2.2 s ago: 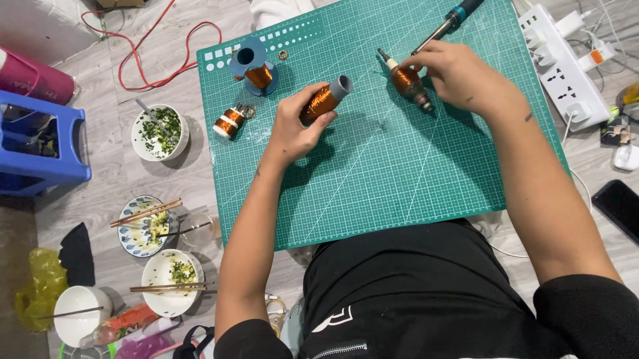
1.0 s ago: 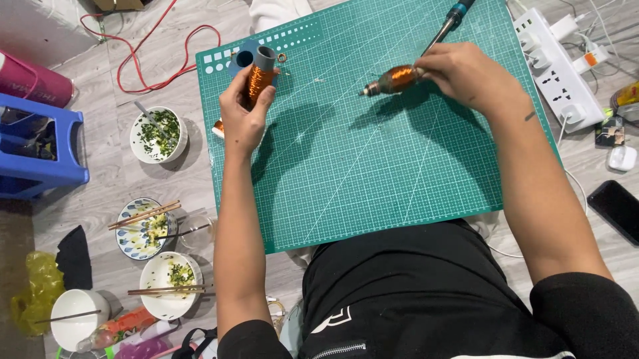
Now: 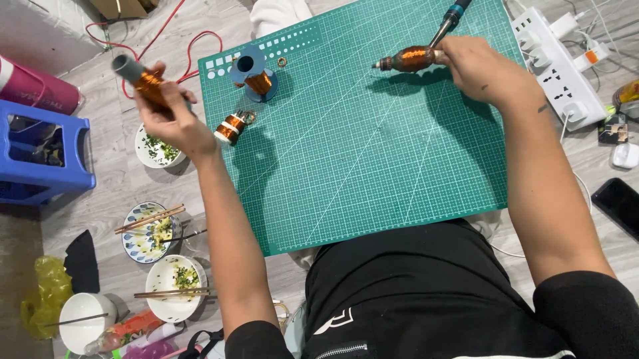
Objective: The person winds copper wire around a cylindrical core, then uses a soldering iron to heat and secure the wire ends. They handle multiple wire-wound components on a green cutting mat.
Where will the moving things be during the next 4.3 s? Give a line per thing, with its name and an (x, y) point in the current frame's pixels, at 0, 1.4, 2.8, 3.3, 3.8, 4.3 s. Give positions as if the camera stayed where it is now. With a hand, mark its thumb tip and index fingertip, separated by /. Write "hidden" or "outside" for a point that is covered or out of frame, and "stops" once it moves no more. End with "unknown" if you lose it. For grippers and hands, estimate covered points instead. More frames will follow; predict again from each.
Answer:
gray tube wound with copper wire: (150, 87) (315, 87) (319, 98) (348, 123) (330, 123) (330, 116)
copper-wound spindle with metal shaft: (412, 59) (395, 56) stops
left hand: (167, 77)/(146, 64) (324, 97)/(322, 71) (319, 113)/(314, 88) (350, 134)/(348, 102) (330, 139)/(334, 113) (340, 134)/(346, 103)
right hand: (449, 61)/(445, 55) (343, 112)/(332, 113) (351, 121)/(335, 113) (364, 95)/(351, 101) (346, 111)/(342, 115) (355, 106)/(357, 117)

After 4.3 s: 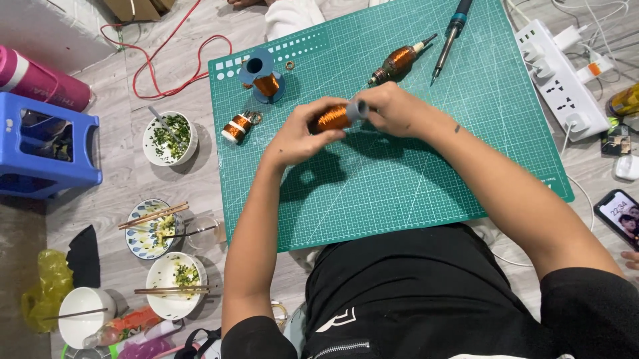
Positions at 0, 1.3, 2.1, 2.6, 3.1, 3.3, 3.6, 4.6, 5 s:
gray tube wound with copper wire: (333, 118) (350, 118) (323, 96) (316, 92) (347, 122) (347, 123) (344, 112) (231, 75) (146, 89)
left hand: (344, 135)/(350, 105) (348, 131)/(356, 106) (336, 106)/(329, 87) (326, 99)/(313, 85) (343, 135)/(348, 111) (345, 137)/(349, 111) (347, 130)/(352, 98) (247, 70)/(237, 61) (159, 86)/(150, 74)
right hand: (358, 108)/(360, 119) (361, 105)/(347, 104) (359, 110)/(360, 111) (353, 107)/(348, 111) (355, 101)/(351, 105) (361, 101)/(354, 98) (373, 109)/(353, 103) (427, 49)/(409, 29) (432, 49)/(416, 36)

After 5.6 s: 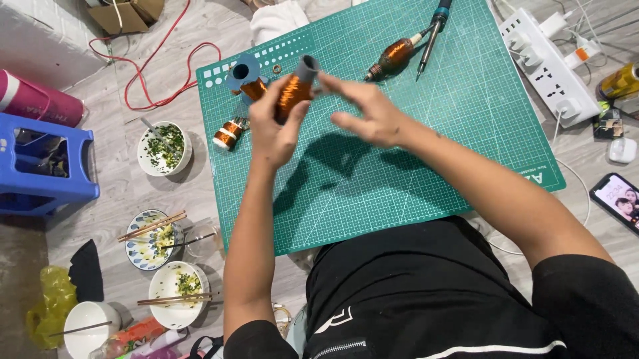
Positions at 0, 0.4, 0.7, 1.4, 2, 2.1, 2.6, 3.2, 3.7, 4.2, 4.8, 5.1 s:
gray tube wound with copper wire: (295, 92) (293, 87) (303, 96) (348, 121) (331, 117) (346, 122) (315, 93) (343, 126) (323, 90) (330, 90) (333, 86) (334, 85)
left hand: (307, 97)/(301, 74) (302, 95)/(295, 78) (312, 107)/(301, 88) (352, 128)/(340, 107) (334, 126)/(320, 104) (345, 130)/(328, 91) (323, 106)/(312, 79) (342, 138)/(332, 102) (327, 107)/(312, 82) (326, 216)/(306, 212) (328, 323)/(331, 325) (319, 323)/(304, 330)
right hand: (334, 112)/(310, 85) (335, 114)/(330, 114) (338, 120)/(327, 121) (351, 94)/(343, 98) (349, 113)/(339, 112) (354, 104)/(343, 102) (345, 117)/(338, 119) (352, 103)/(341, 88) (339, 104)/(330, 103) (333, 92)/(329, 100) (337, 88)/(334, 101) (337, 88)/(333, 99)

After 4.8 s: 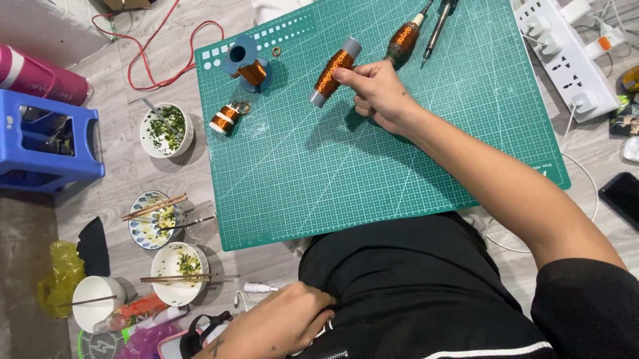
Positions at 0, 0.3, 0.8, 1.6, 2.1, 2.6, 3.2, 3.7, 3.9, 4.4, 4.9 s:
gray tube wound with copper wire: (334, 73) (335, 72) (333, 75) (327, 78) (327, 92) (324, 84) (316, 67) (344, 121) (326, 83) (328, 75) (337, 123)
left hand: (322, 316)/(326, 317) (313, 316)/(298, 322) (322, 308)/(311, 299) (315, 324)/(310, 326) (325, 110)/(307, 74) (316, 116)/(306, 102) (310, 89)/(300, 62) (333, 129)/(328, 118) (319, 91)/(311, 83) (308, 84)/(314, 79) (328, 107)/(327, 109)
right hand: (338, 75)/(335, 89) (338, 75)/(334, 87) (336, 79)/(333, 89) (332, 83)/(328, 90) (314, 109)/(330, 91) (324, 99)/(322, 79) (347, 84)/(339, 86) (344, 85)/(346, 80) (340, 98)/(338, 95) (344, 92)/(339, 86) (340, 92)/(342, 92)

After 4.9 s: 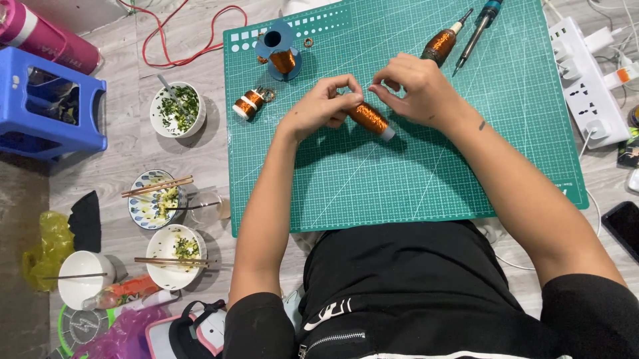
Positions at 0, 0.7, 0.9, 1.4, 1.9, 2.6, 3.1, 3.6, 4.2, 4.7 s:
gray tube wound with copper wire: (367, 117) (369, 84) (368, 73) (359, 70) (345, 64) (359, 87) (371, 95) (376, 92) (357, 80) (353, 78)
copper-wound spindle with metal shaft: (440, 45) (440, 45) (440, 45) (440, 45) (440, 45) (440, 45) (440, 45) (440, 45) (431, 57) (435, 43)
left hand: (361, 99)/(359, 101) (370, 68)/(354, 77) (374, 78)/(365, 60) (371, 71)/(377, 60) (362, 65)/(352, 59) (368, 103)/(351, 91) (374, 101)/(365, 83) (383, 103)/(384, 75) (376, 87)/(370, 68) (371, 84)/(363, 66)
right hand: (374, 86)/(377, 85) (370, 91)/(374, 77) (364, 86)/(375, 64) (374, 85)/(371, 64) (378, 80)/(376, 76) (379, 88)/(374, 84) (385, 81)/(385, 78) (398, 73)/(391, 68) (454, 48)/(433, 31) (465, 43)/(443, 18)

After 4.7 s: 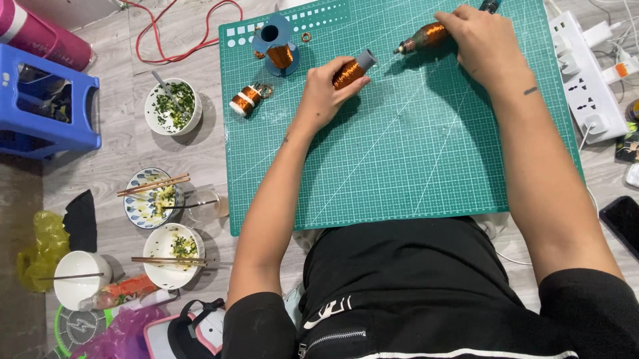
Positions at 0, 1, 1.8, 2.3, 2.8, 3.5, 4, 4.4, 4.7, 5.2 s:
gray tube wound with copper wire: (349, 73) (310, 57) (353, 95) (350, 82) (368, 113) (356, 111) (360, 105) (344, 78) (345, 86) (369, 107)
copper-wound spindle with metal shaft: (432, 36) (452, 36) stops
left hand: (367, 78)/(359, 60) (334, 63)/(323, 42) (352, 113)/(355, 88) (353, 89)/(348, 79) (355, 123)/(361, 108) (349, 121)/(351, 106) (341, 114)/(349, 99) (348, 92)/(344, 81) (332, 96)/(330, 83) (354, 111)/(354, 101)
right hand: (463, 36)/(440, 10) (392, 55)/(387, 12) (375, 82)/(370, 88) (382, 99)/(370, 98) (376, 74)/(371, 84) (377, 71)/(372, 76) (373, 88)/(364, 94) (365, 96)/(367, 100) (363, 103)/(364, 105) (380, 72)/(372, 71)

